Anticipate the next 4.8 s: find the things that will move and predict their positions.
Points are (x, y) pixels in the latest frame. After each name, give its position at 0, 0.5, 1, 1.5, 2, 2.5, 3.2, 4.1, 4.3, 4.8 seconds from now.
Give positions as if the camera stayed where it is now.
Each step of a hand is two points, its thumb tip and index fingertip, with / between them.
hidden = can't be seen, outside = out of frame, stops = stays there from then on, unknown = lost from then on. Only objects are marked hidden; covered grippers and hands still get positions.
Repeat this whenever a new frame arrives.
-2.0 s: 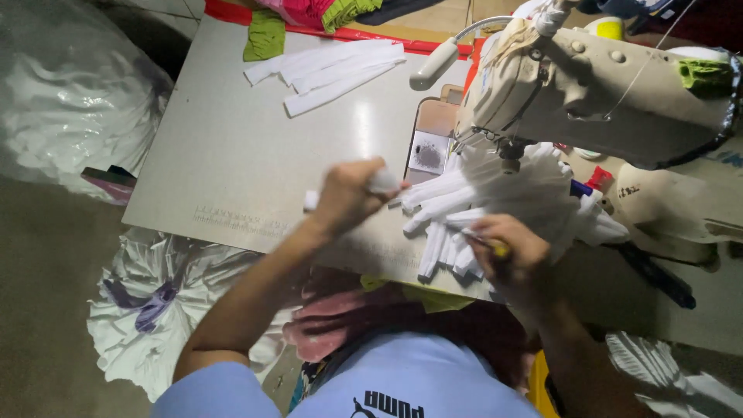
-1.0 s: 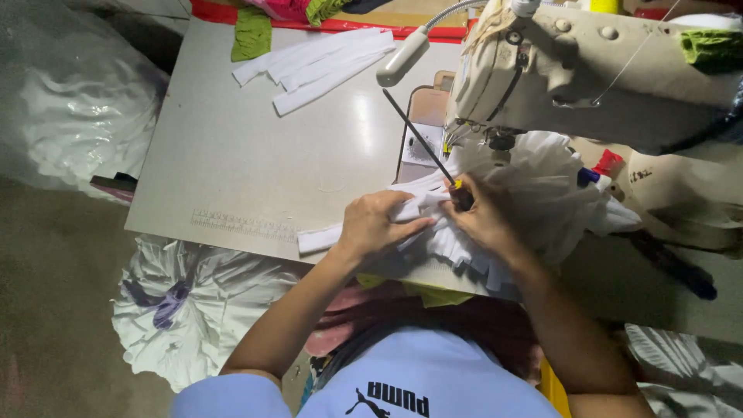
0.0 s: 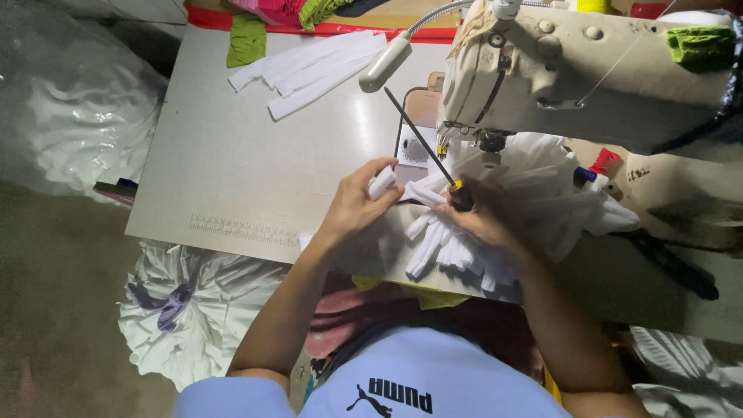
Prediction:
screwdriver with black and yellow handle: (435, 158) (452, 196) (445, 230) (484, 237) (479, 232) (500, 236) (512, 235) (513, 247) (515, 257) (485, 227)
white fabric strip: (378, 186) (351, 204) (355, 217) (369, 217) (372, 222) (377, 229) (385, 243) (408, 238) (428, 245) (413, 165)
left hand: (401, 198)/(398, 168) (346, 194)/(372, 172) (349, 210)/(363, 175) (358, 212)/(364, 194) (365, 213)/(373, 199) (380, 227)/(387, 218) (405, 230)/(412, 225) (413, 226)/(392, 240) (434, 246)/(409, 248) (333, 172)/(357, 195)
right hand: (440, 206)/(452, 197) (436, 252)/(452, 240) (480, 260)/(475, 237) (516, 257)/(527, 233) (513, 253)/(524, 228) (532, 250)/(548, 217) (540, 249)/(550, 222) (539, 264)/(548, 239) (534, 272)/(542, 248) (500, 268)/(505, 244)

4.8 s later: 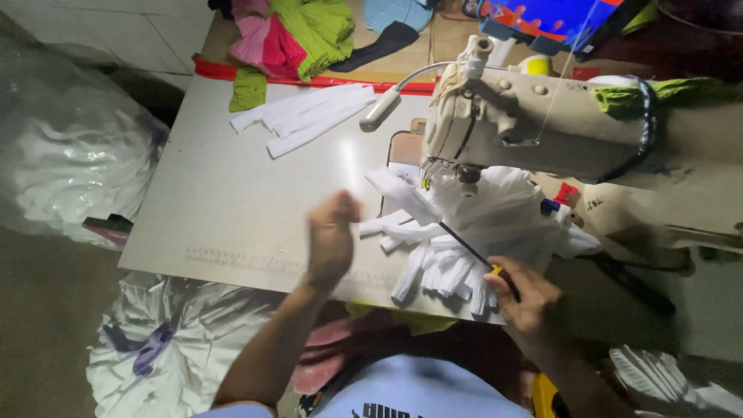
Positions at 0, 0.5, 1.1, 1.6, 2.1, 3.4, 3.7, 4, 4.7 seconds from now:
screwdriver with black and yellow handle: (470, 248) (422, 263) (410, 259) (401, 266) (398, 253) (373, 231) (404, 255) (419, 261) (472, 268)
white fabric strip: (404, 195) (392, 201) (388, 214) (383, 234) (363, 282) (353, 201) stops
white fabric strip: (316, 128) (316, 128) (316, 128) (316, 128) (316, 128) (305, 128) (344, 126) (351, 121) (331, 278)
left hand: (339, 196)/(358, 218) (398, 222)/(425, 252) (400, 234)/(421, 241) (371, 222)/(404, 233) (317, 256)/(342, 292) (342, 104)/(338, 108) (354, 134)/(340, 131) (345, 128)/(355, 118) (328, 250)/(334, 249)
right hand: (486, 285)/(489, 263) (431, 287)/(420, 283) (421, 287)/(406, 282) (417, 289)/(404, 284) (367, 296)/(386, 284) (385, 254)/(398, 252) (409, 279)/(421, 275) (425, 289)/(435, 283) (502, 291)/(500, 263)

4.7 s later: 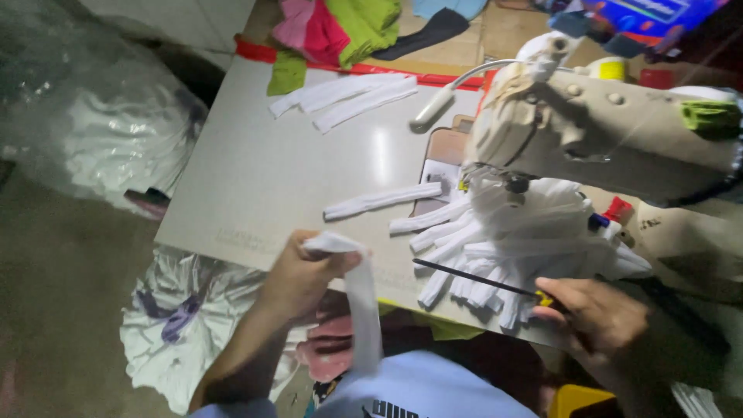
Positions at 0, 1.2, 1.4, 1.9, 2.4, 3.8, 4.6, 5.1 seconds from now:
screwdriver with black and yellow handle: (505, 287) (496, 269) (503, 275) (534, 292) (539, 305) (488, 282) (423, 273) (399, 241)
white fabric strip: (358, 284) (374, 268) (375, 269) (411, 296) (441, 303) (404, 269) (398, 213) (356, 171)
left hand: (356, 254)/(361, 253) (385, 256)/(398, 247) (391, 263)/(398, 261) (427, 296)/(444, 283) (466, 298)/(466, 297) (454, 266)/(413, 274) (380, 192)/(415, 207) (373, 185)/(405, 200)
right hand: (537, 315)/(537, 285) (537, 288)/(541, 264) (542, 289)/(547, 267) (563, 306)/(569, 282) (563, 323)/(570, 301) (507, 298)/(499, 278) (433, 318)/(434, 291) (391, 255)/(390, 228)

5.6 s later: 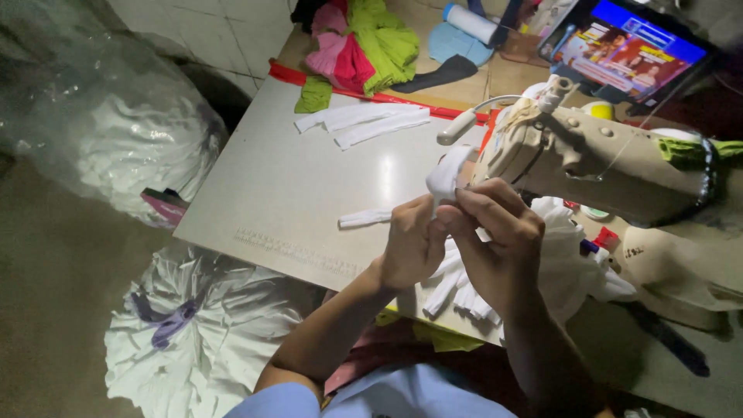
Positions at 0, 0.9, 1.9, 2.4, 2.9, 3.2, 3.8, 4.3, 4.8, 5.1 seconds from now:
screwdriver with black and yellow handle: hidden hidden hidden (392, 246) (400, 246) (395, 243) (445, 252) (431, 229) (423, 232) (469, 268)
white fabric strip: (448, 174) (471, 211) (466, 250) (379, 226) (369, 205) (362, 201) (400, 253) (401, 237) (403, 221) (403, 221)
white fabric strip: (382, 127) (382, 127) (382, 127) (382, 127) (382, 127) (382, 127) (382, 127) (382, 127) (377, 129) (369, 84)
left hand: (442, 219)/(452, 215) (447, 221)/(463, 216) (452, 262)/(446, 245) (354, 201)/(372, 200) (350, 186)/(383, 207) (363, 201)/(390, 211) (377, 254)/(378, 280) (331, 250)/(327, 263) (406, 122)/(406, 123) (376, 75)/(381, 93)
right hand: (442, 204)/(445, 199) (461, 215)/(455, 204) (460, 263)/(442, 221) (388, 262)/(390, 240) (425, 286)/(420, 268) (423, 284)/(416, 274) (423, 321)/(424, 299) (412, 281)/(419, 277) (427, 273)/(443, 270) (486, 304)/(487, 286)

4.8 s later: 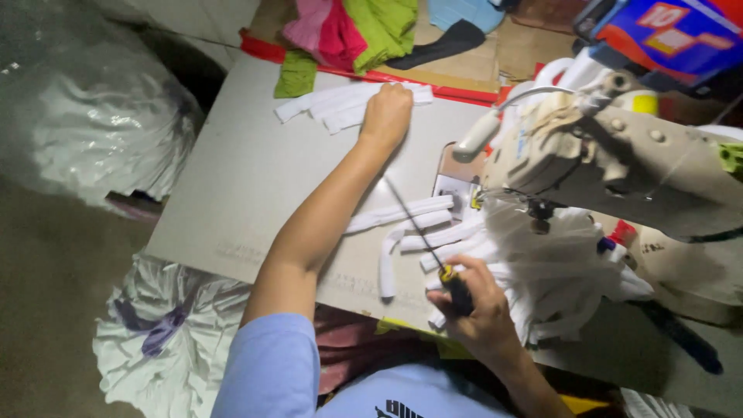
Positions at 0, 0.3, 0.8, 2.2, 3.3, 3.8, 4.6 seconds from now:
screwdriver with black and yellow handle: (427, 246) (478, 283) (538, 301) (540, 288) (556, 302) (549, 301) (524, 309)
white fabric strip: (369, 111) (363, 65) (407, 299) (414, 302) (438, 313) (432, 301) (450, 316)
left hand: (402, 104)/(402, 104) (368, 56)/(373, 76) (408, 275)/(424, 278) (415, 274)/(423, 280) (444, 303)/(467, 287) (439, 277)/(448, 280) (476, 310)/(475, 308)
right hand: (434, 296)/(450, 289) (498, 325)/(498, 302) (578, 317)/(584, 282) (581, 301)/(590, 270) (587, 312)/(591, 286) (581, 314)/(587, 291) (549, 321)/(554, 295)

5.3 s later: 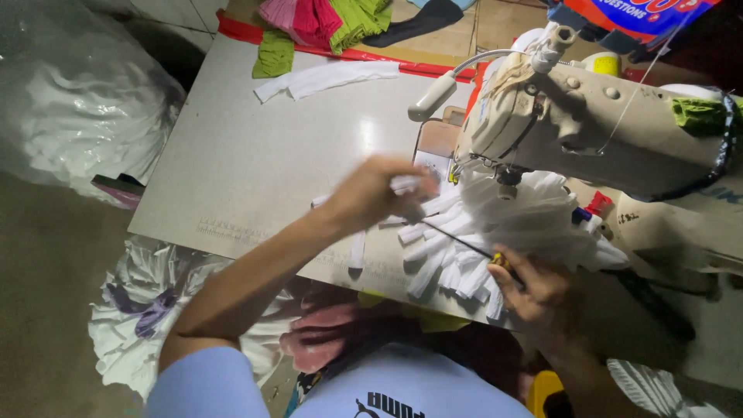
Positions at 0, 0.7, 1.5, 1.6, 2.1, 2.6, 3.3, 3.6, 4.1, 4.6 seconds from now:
screwdriver with black and yellow handle: (474, 247) (411, 262) hidden hidden hidden hidden hidden hidden hidden hidden
white fabric strip: (406, 188) (397, 182) (455, 189) (473, 175) (464, 193) (449, 190) (475, 183) (470, 171) (451, 213) (456, 210)
left hand: (422, 198)/(424, 198) (379, 179)/(424, 212) (432, 221)/(441, 227) (440, 216)/(440, 233) (431, 224)/(432, 197) (423, 211)/(429, 194) (445, 196)/(442, 180) (435, 194)/(439, 181) (431, 230)/(425, 218) (429, 210)/(455, 209)
right hand: (493, 274)/(499, 251) (413, 291)/(417, 264) (459, 225)/(448, 203) (466, 214)/(461, 202) (437, 221)/(439, 224) (429, 224)/(433, 228) (452, 206)/(448, 212) (447, 203)/(447, 207) (441, 233)/(445, 237) (420, 258)/(428, 243)

